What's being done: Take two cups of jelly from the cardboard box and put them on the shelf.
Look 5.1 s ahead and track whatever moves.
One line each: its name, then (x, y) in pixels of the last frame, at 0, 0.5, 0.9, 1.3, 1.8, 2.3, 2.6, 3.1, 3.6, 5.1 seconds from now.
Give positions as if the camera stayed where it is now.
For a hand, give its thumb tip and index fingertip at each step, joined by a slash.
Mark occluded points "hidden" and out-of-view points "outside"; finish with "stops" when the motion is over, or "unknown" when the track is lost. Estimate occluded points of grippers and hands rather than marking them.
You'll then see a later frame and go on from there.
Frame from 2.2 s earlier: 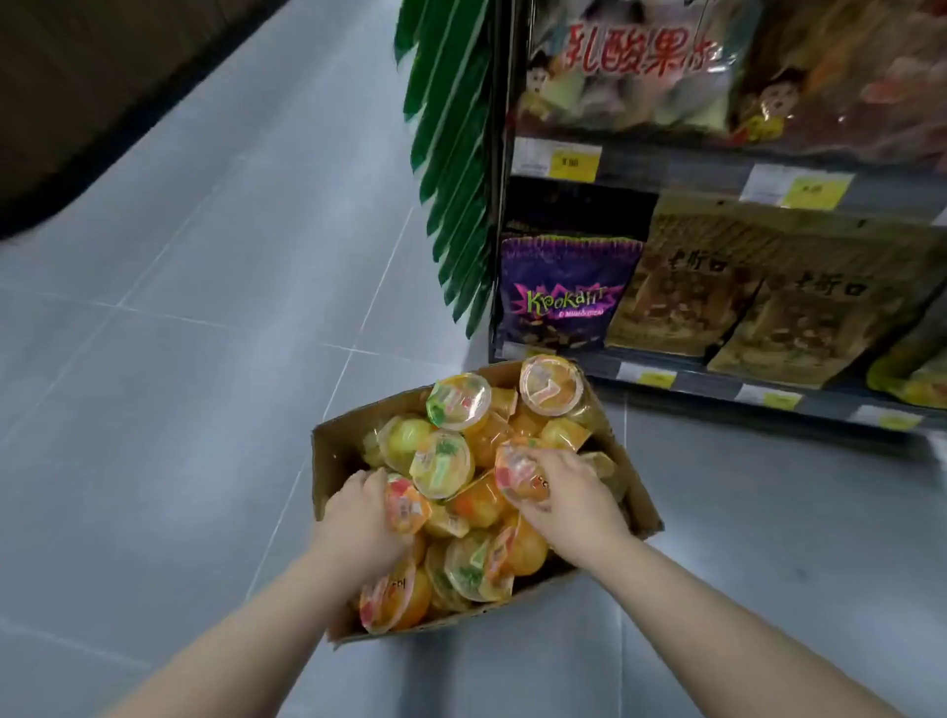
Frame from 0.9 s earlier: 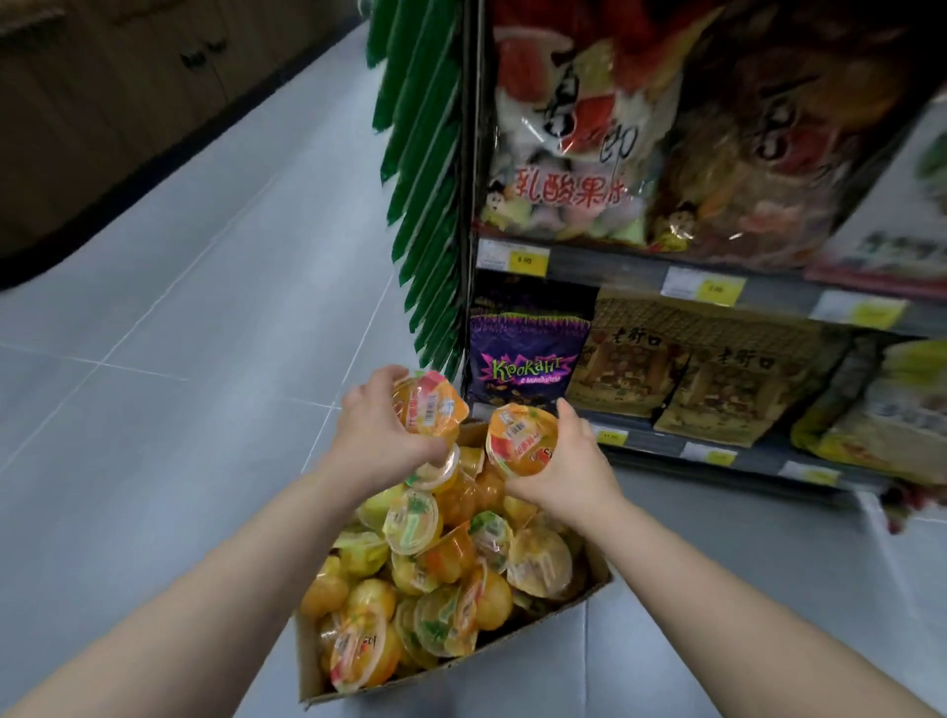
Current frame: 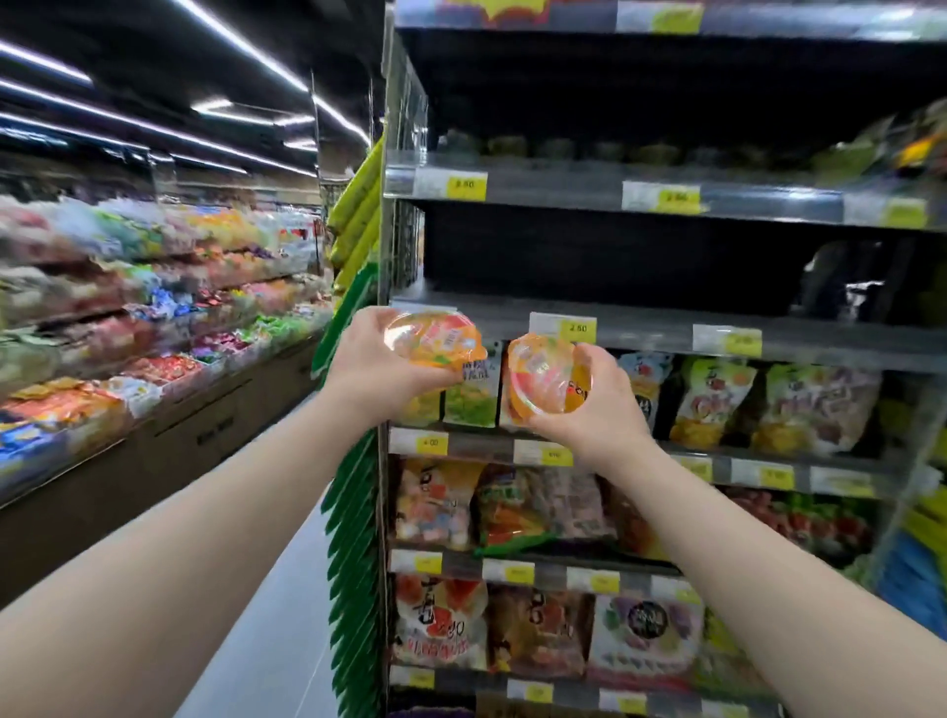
orange jelly cup: (435, 343) (402, 191) (414, 99) (421, 83) (443, 91) (487, 80) (476, 91) (473, 96) (471, 102) (466, 123)
orange jelly cup: (545, 378) (519, 206) (504, 120) (469, 142) (468, 143) (468, 143) (468, 143) (466, 143) (462, 148) (464, 158)
left hand: (460, 367)/(396, 304) (434, 217)/(363, 163) (437, 111)/(373, 68) (435, 96)/(373, 55) (455, 97)/(401, 58) (470, 64)/(424, 46) (434, 117)/(453, 105) (440, 119)/(459, 110) (441, 133)/(461, 125) (395, 464)/(369, 396)
right hand: (521, 414)/(569, 339) (494, 229)/(559, 173) (489, 128)/(525, 97) (450, 129)/(484, 120) (479, 107)/(493, 100) (479, 99)/(498, 91) (463, 102)/(488, 113) (471, 119)/(479, 122) (476, 150)/(473, 147) (482, 470)/(501, 394)

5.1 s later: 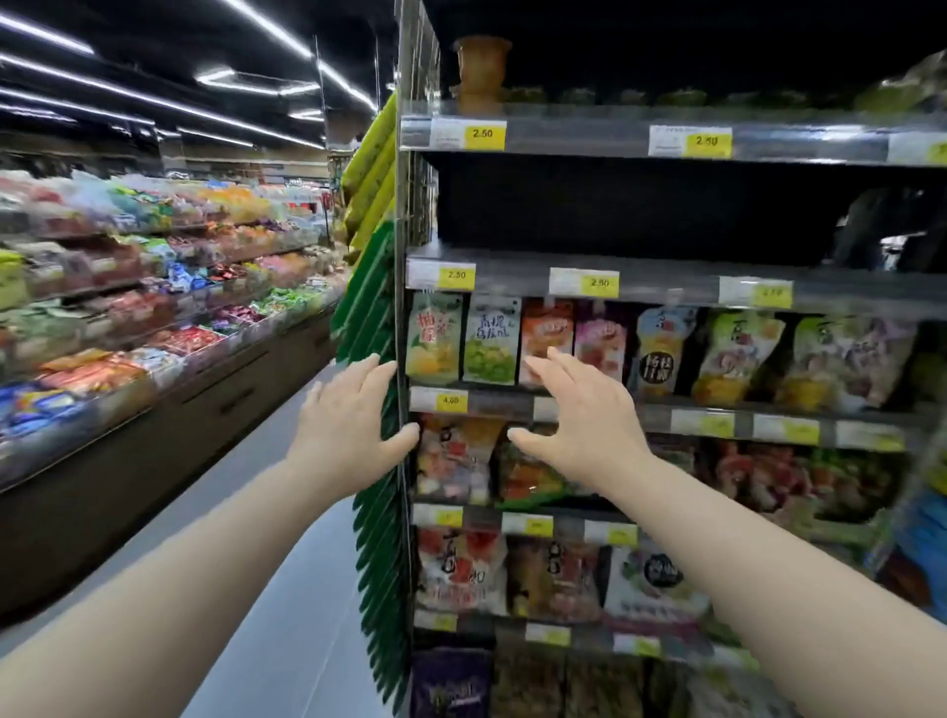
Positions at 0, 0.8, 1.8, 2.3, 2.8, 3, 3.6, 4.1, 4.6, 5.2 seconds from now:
yellow-green jelly cup: hidden outside outside outside outside (374, 698) (545, 318) (564, 136) (500, 42) (507, 28)
yellow-green jelly cup: hidden outside outside outside outside (456, 714) (636, 369) (666, 179) (581, 50) (539, 93)
left hand: (419, 417)/(391, 352) (342, 691)/(330, 632) outside outside outside outside/(366, 660) (558, 358)/(517, 282) (568, 188)/(519, 110) (514, 66)/(452, 11) (517, 38)/(459, 6)
right hand: (506, 423)/(523, 348) (435, 700)/(463, 635) outside outside outside outside/(476, 682) (606, 388)/(672, 332) (636, 207)/(703, 137) (558, 62)/(590, 20) (529, 81)/(555, 55)

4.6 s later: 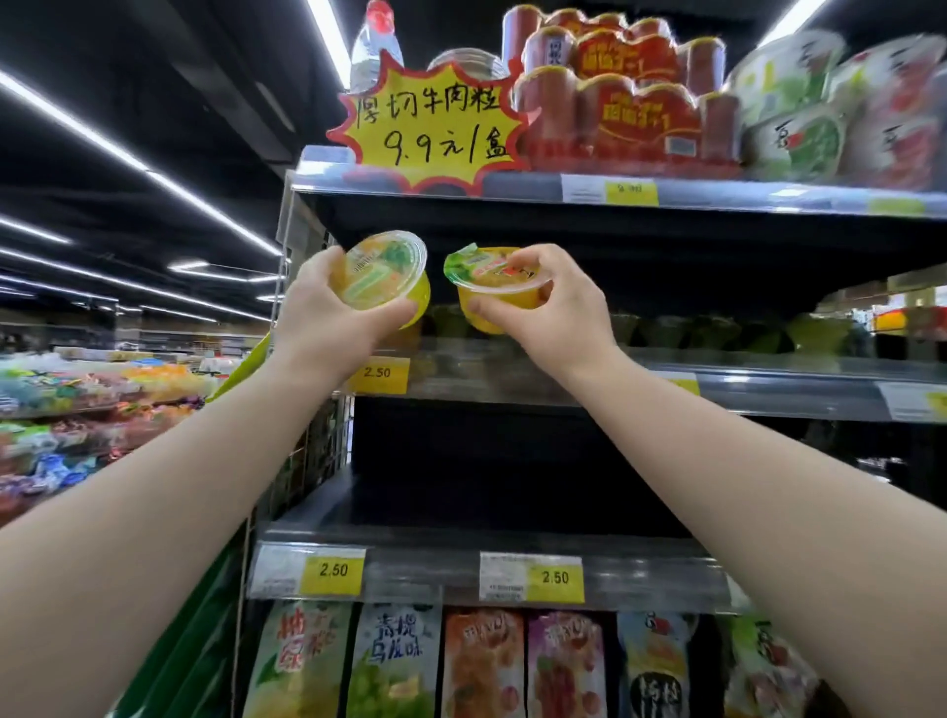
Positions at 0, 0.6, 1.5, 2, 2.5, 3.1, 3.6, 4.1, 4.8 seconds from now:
yellow-green jelly cup: (385, 277) (399, 260) (456, 267) (458, 267) (467, 283) stops
yellow-green jelly cup: (497, 286) (455, 321) (454, 322) (451, 323) (454, 327) (466, 329) stops
left hand: (414, 299)/(338, 238) (419, 268)/(352, 232) (412, 282)/(430, 281) (427, 308)/(441, 298) (434, 328)/(457, 310) (439, 373)/(424, 312) outside/(244, 519) outside unknown
right hand: (469, 297)/(507, 255) (440, 309)/(473, 282) (446, 271)/(480, 265) (469, 305)/(463, 305) (464, 325)/(465, 347) (485, 372)/(494, 324) outside/(503, 524) outside unknown

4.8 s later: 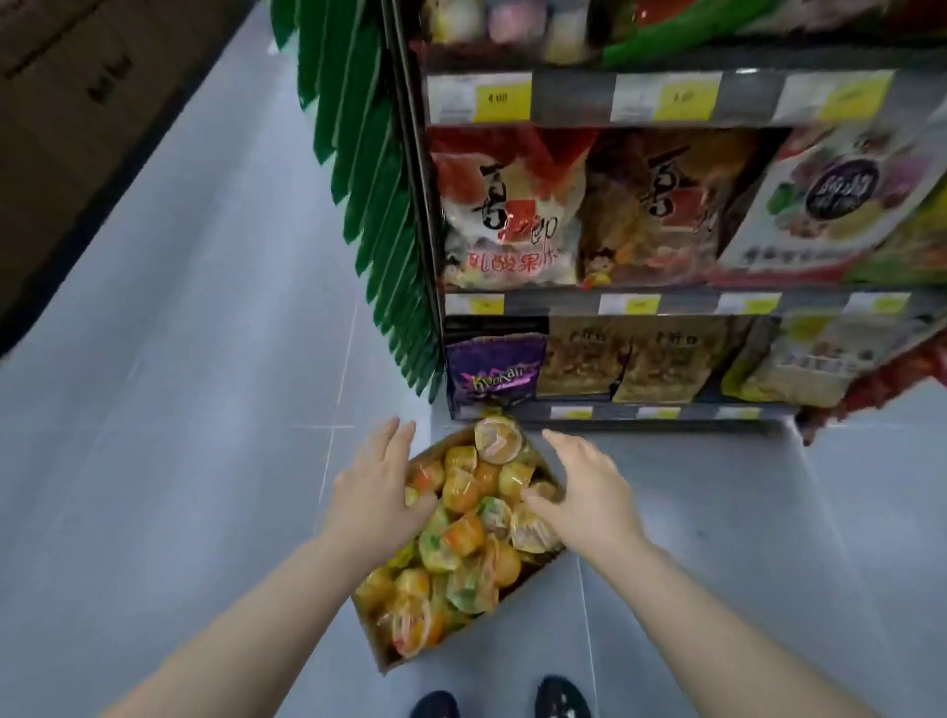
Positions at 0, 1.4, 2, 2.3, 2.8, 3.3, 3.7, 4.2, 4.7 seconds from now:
orange jelly cup: (465, 534) (441, 524) (512, 317) hidden hidden hidden hidden hidden hidden
orange jelly cup: (502, 561) (491, 563) (628, 352) hidden hidden hidden hidden hidden hidden
left hand: (436, 481)/(409, 410) (458, 525)/(423, 495) (542, 336)/(511, 292) unknown
right hand: (517, 484)/(540, 425) (488, 580)/(483, 533) (601, 375)/(663, 301) unknown

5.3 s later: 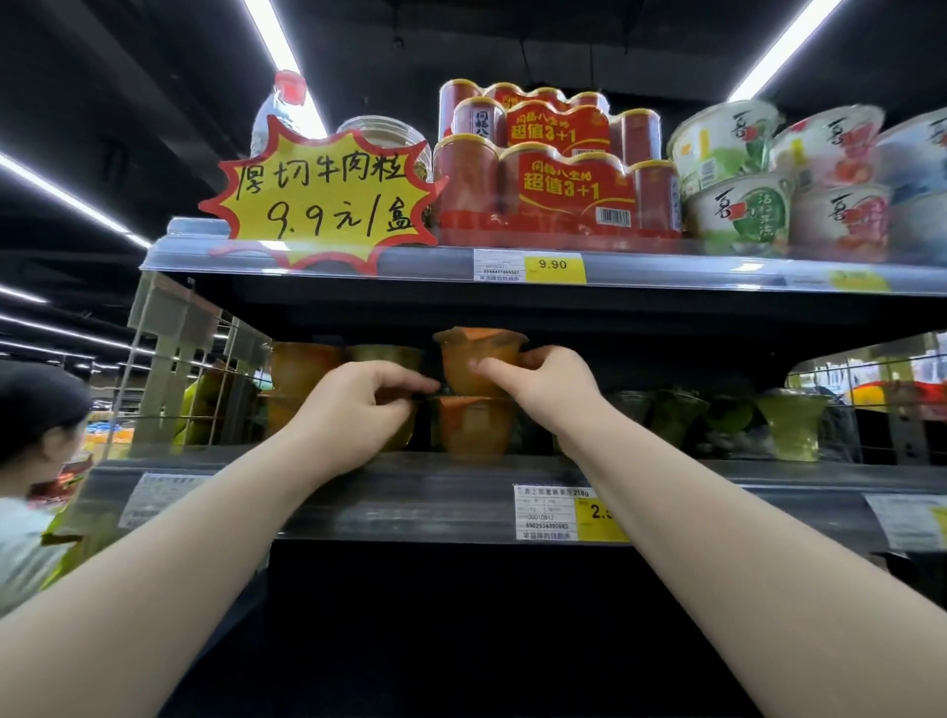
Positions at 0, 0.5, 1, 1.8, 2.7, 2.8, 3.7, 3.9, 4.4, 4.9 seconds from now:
left hand: (410, 396)/(443, 379) (420, 412)/(467, 388) (447, 425)/(473, 414) (413, 523)/(423, 461) unknown
right hand: (471, 357)/(502, 362) (500, 410)/(480, 375) (478, 411)/(484, 443) (527, 551)/(537, 455) unknown

